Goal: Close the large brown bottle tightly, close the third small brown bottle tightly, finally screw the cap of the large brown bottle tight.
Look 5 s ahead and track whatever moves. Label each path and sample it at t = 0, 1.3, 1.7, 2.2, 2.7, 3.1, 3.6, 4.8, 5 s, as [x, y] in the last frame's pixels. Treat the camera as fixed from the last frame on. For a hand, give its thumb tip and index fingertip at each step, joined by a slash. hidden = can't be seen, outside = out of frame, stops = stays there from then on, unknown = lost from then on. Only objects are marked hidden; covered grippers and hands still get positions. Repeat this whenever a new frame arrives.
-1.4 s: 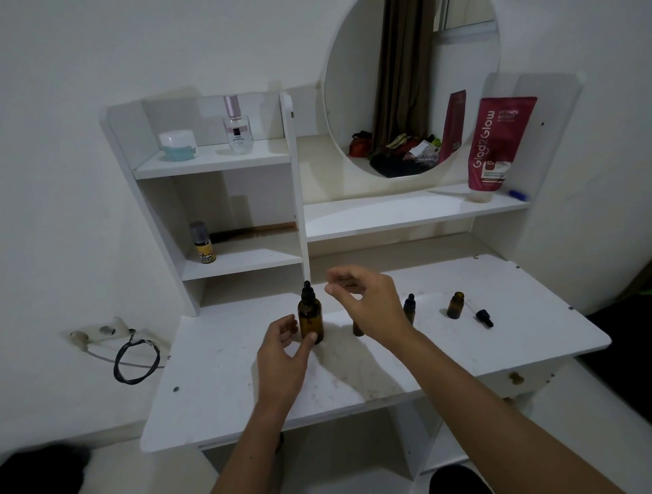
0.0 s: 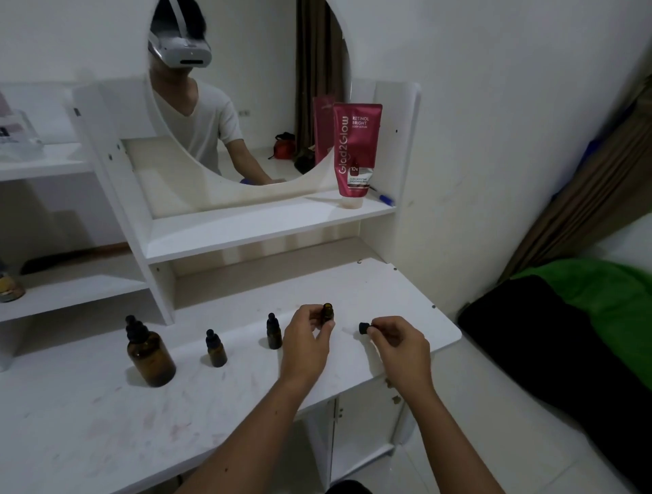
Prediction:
small black dropper cap: [366, 328] [325, 309] stops
left hand: [331, 321]/[325, 309] [329, 323]/[328, 313] [329, 323]/[329, 313] [329, 322]/[328, 312] [328, 321]/[328, 312] [328, 321]/[328, 312] [329, 321]/[328, 312] [320, 343]/[311, 322] [302, 365]/[294, 342]
right hand: [372, 331]/[374, 326] [338, 300]/[326, 292] [327, 304]/[328, 290] [337, 303]/[330, 287] [334, 308]/[326, 293] [330, 308]/[329, 293] [336, 306]/[324, 290] [330, 310]/[330, 284] [322, 302]/[325, 278]

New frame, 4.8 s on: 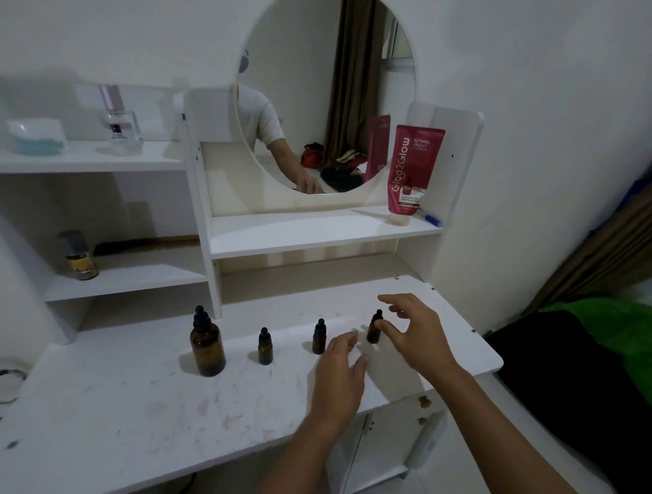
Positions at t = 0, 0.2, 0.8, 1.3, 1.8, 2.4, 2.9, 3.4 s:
left hand: [366, 353]/[357, 331] [351, 373]/[341, 349] [202, 368]/[175, 344] [211, 351]/[202, 329] stops
right hand: [378, 322]/[379, 297] [373, 313]/[378, 290] [219, 319]/[213, 294] [200, 318]/[206, 299] [209, 318]/[198, 300] [203, 323]/[205, 304] [209, 322]/[213, 312] [199, 326]/[206, 308]

